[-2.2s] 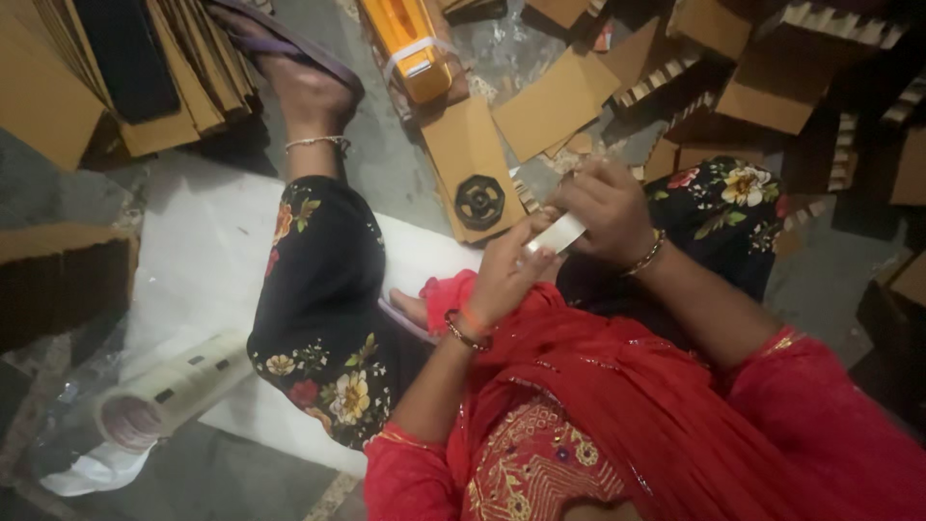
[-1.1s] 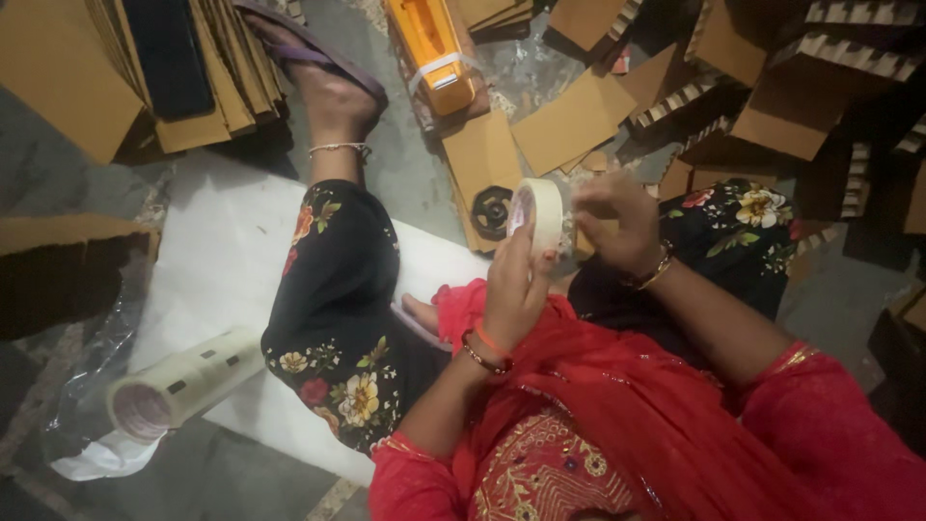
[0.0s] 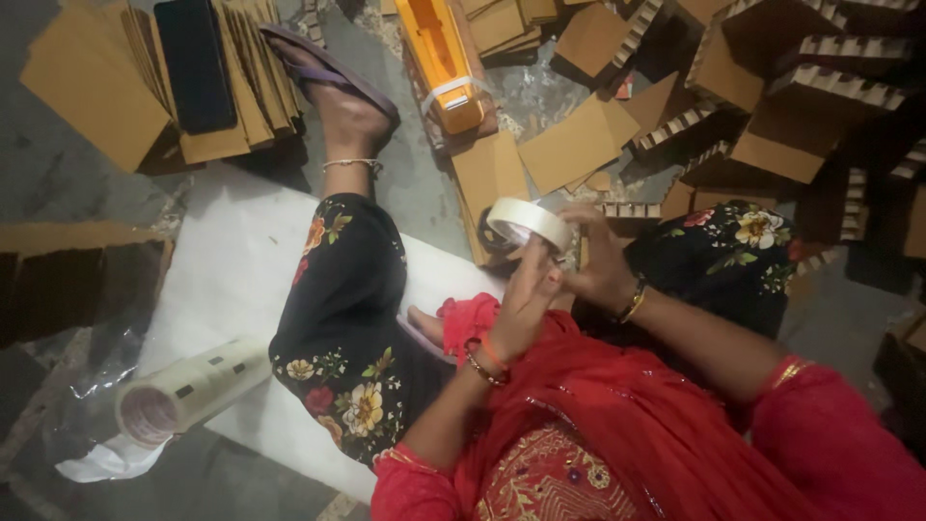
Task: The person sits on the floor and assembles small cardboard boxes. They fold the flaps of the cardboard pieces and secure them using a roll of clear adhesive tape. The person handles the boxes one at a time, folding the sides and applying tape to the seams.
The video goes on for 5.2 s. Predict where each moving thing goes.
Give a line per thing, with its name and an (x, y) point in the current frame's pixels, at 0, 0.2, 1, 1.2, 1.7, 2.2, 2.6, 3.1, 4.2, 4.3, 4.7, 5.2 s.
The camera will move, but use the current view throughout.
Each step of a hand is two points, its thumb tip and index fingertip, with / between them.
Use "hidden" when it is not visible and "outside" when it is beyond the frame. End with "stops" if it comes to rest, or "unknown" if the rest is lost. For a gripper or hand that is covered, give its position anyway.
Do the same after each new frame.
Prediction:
clear tape roll: (528, 227) (564, 235) (564, 280) (564, 280) (562, 282) (560, 280) (561, 276) (560, 271) (562, 269) (564, 274) (569, 281) (572, 284)
left hand: (555, 268)/(548, 220) (529, 264)/(516, 262) (571, 299)/(555, 268) (569, 299)/(544, 275) (570, 302)/(548, 267) (569, 299)/(541, 265) (561, 289)/(546, 260) (557, 280)/(541, 258) (564, 285)/(542, 257) (569, 291)/(542, 265) (576, 302)/(555, 268) (569, 296)/(556, 274)
right hand: (549, 271)/(567, 219) (580, 244)/(577, 216) (580, 287)/(562, 260) (581, 290)/(558, 265) (575, 289)/(555, 267) (572, 290)/(554, 265) (571, 283)/(552, 260) (566, 277)/(550, 252) (567, 279)/(555, 250) (575, 283)/(556, 257) (580, 289)/(563, 265) (579, 295)/(562, 268)

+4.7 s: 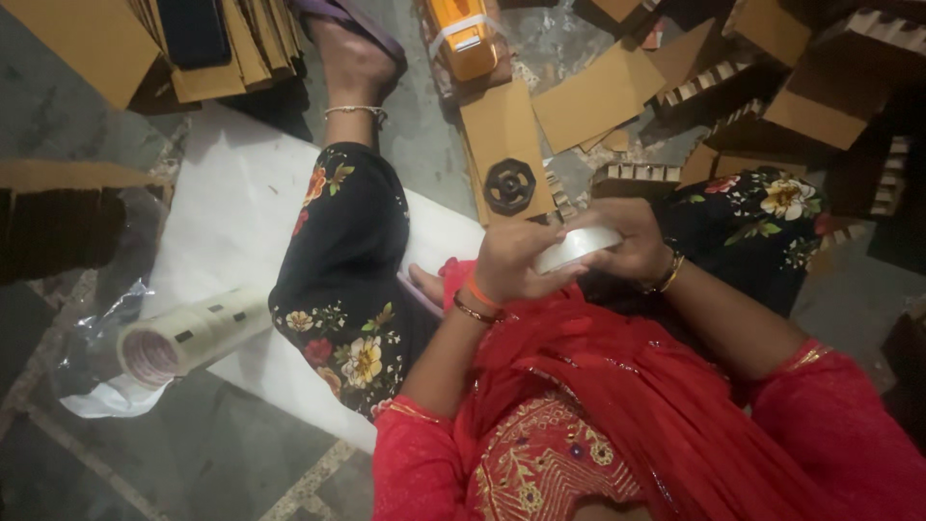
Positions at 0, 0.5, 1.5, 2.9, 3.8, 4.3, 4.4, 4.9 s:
clear tape roll: (577, 249) (580, 252) (573, 250) (583, 256) (612, 273) (617, 250) (613, 249) (609, 239)
left hand: (583, 270)/(564, 234) (576, 264)/(564, 240) (573, 260)/(549, 229) (555, 244)/(556, 230) (583, 265)/(567, 258) (582, 251)/(583, 221) (610, 285)/(592, 227) (604, 262)/(594, 221)
right hand: (588, 257)/(572, 233) (587, 264)/(571, 235) (580, 257)/(563, 229) (585, 257)/(569, 230) (612, 259)/(606, 226) (621, 240)/(617, 206) stops

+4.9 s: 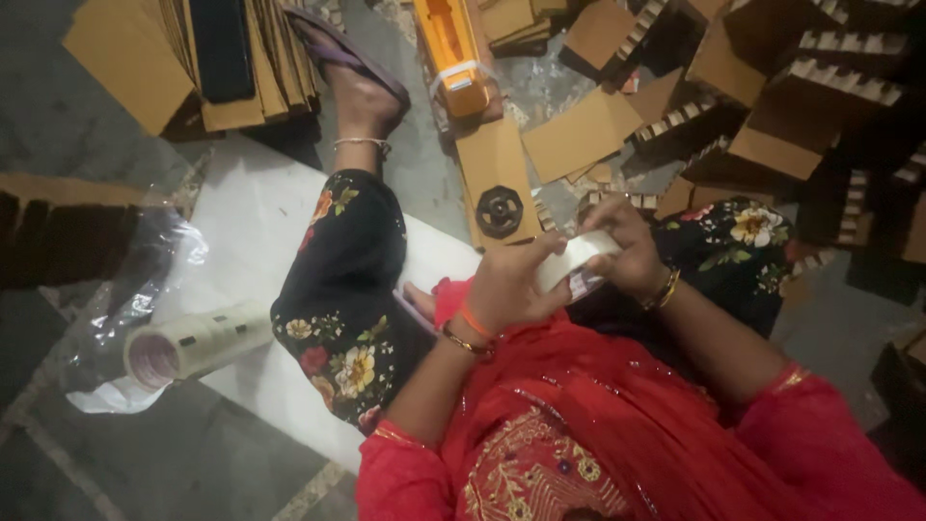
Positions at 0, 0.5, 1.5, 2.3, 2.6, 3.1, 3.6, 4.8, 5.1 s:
left hand: (571, 282)/(561, 244) (563, 271)/(555, 234) (563, 271)/(551, 241) (565, 269)/(549, 242) (549, 275)/(549, 233) (540, 255)/(543, 241) (552, 268)/(551, 251) (547, 264)/(557, 249) (553, 259)/(553, 247)

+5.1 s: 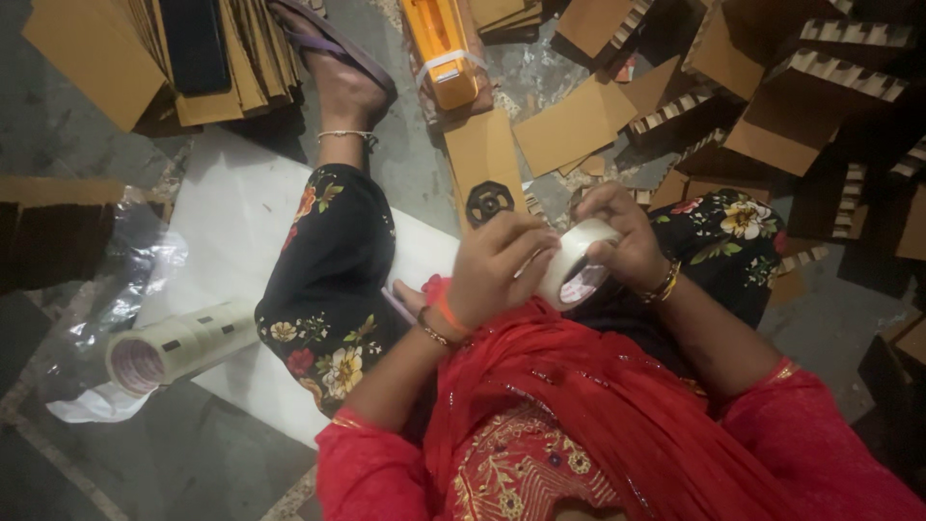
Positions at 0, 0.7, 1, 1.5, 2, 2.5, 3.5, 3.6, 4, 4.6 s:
clear tape roll: (577, 263) (570, 266) (552, 239) (540, 225) (567, 185) (546, 199) (563, 214) stops
black plastic tape dispenser hub: (489, 204) (489, 204) (489, 204) (489, 204) (489, 208) (518, 211) (549, 224) (548, 226) (550, 225) (547, 232)
left hand: (550, 253)/(550, 240) (548, 268)/(545, 259) (541, 241)/(532, 235) (519, 214)/(505, 194) (504, 225)/(475, 175) (534, 246)/(507, 186) (562, 257)/(499, 174) (570, 264)/(527, 176) (576, 260)/(523, 191) (579, 273)/(527, 199)
right hand: (593, 250)/(586, 215) (593, 221)/(564, 212) (578, 202)/(557, 182) (524, 252)/(524, 211) (630, 164)/(591, 182) (548, 226)/(551, 216) (613, 209)/(551, 174) (605, 215)/(547, 176) (601, 218)/(555, 171) (588, 232)/(549, 175)

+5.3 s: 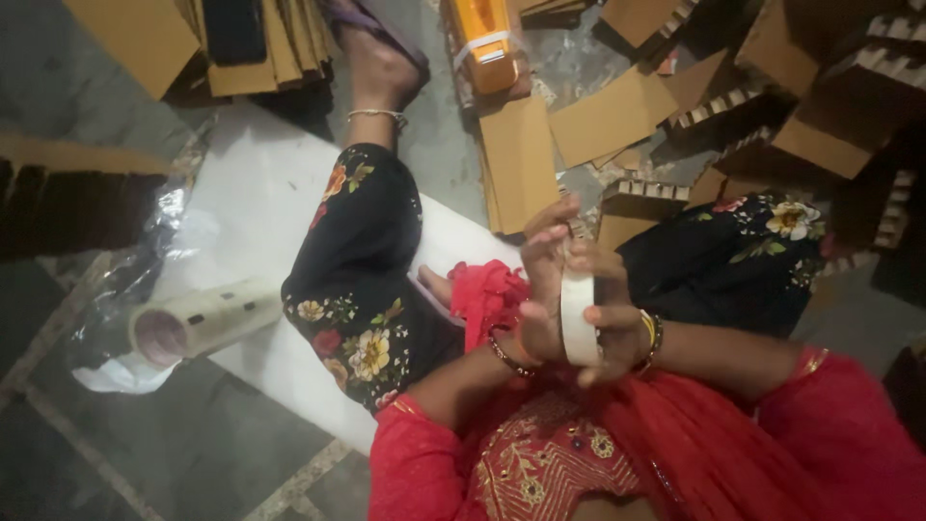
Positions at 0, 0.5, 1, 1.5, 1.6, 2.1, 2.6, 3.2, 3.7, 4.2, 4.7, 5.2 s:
clear tape roll: (580, 316) (594, 251) (564, 203) (551, 209) (554, 208) (557, 197) (558, 196) (548, 220) (550, 203) (547, 203) (558, 103) outside
black plastic tape dispenser hub: (576, 243) (577, 257) (562, 214) (550, 213) (553, 212) (556, 203) (557, 201) (547, 228) (538, 193) (540, 199) (551, 114) outside
left hand: (540, 291)/(558, 230) (487, 209)/(523, 167) (538, 219)/(533, 185) (526, 212)/(525, 186) (528, 221)/(514, 180) (530, 221)/(518, 177) (532, 215)/(520, 176) (527, 217)/(519, 198) (543, 224)/(530, 203) (555, 235)/(542, 214) (491, 209)/(472, 189) (477, 177)/(472, 167)
right hand: (582, 375)/(596, 318) (557, 253)/(558, 219) (589, 205)/(582, 179) (580, 222)/(576, 179) (578, 222)/(572, 185) (578, 221)/(574, 182) (579, 218)/(577, 185) (573, 227)/(567, 201) (572, 225)/(578, 187) (586, 195)/(598, 191) (553, 72)/(568, 60) outside

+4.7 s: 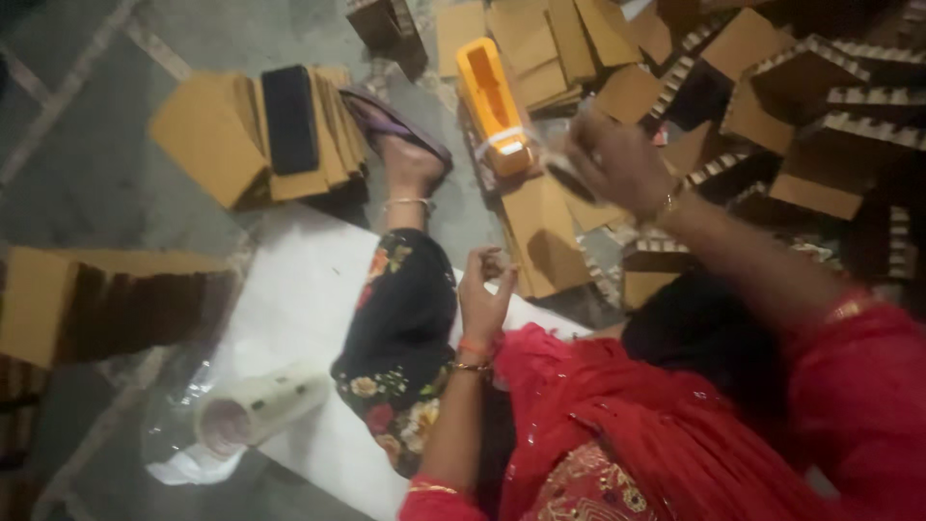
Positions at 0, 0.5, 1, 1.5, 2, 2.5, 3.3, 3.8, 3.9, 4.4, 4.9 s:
clear tape roll: (574, 171) (465, 65) (456, 77) (457, 70) stops
black plastic tape dispenser hub: (567, 179) (461, 70) (458, 83) (457, 79) (450, 81) hidden hidden hidden hidden hidden hidden
folded honeycomb cardboard piece: (865, 151) (865, 151) (865, 151) (865, 151) (865, 151) (865, 151) (865, 151) (865, 151) (865, 151) (556, 219) (514, 202)
left hand: (516, 265)/(498, 248) (500, 237)/(494, 228) (501, 235)/(500, 232) (502, 232)/(499, 228) (509, 230)/(504, 224) (506, 236)/(504, 230) (498, 246)/(498, 244) (494, 254)/(491, 249) (499, 257)/(499, 255) (483, 202)/(477, 186) (500, 197)/(492, 176)
right hand: (565, 145)/(577, 134) (473, 29)/(483, 26) (463, 54)/(465, 49) (468, 63)/(472, 58) (501, 158)/(500, 155) (569, 170)/(567, 159) (870, 222)/(898, 195) (849, 149)/(875, 119) (808, 139)/(841, 103) (606, 203)/(590, 189) (545, 220)/(529, 211)

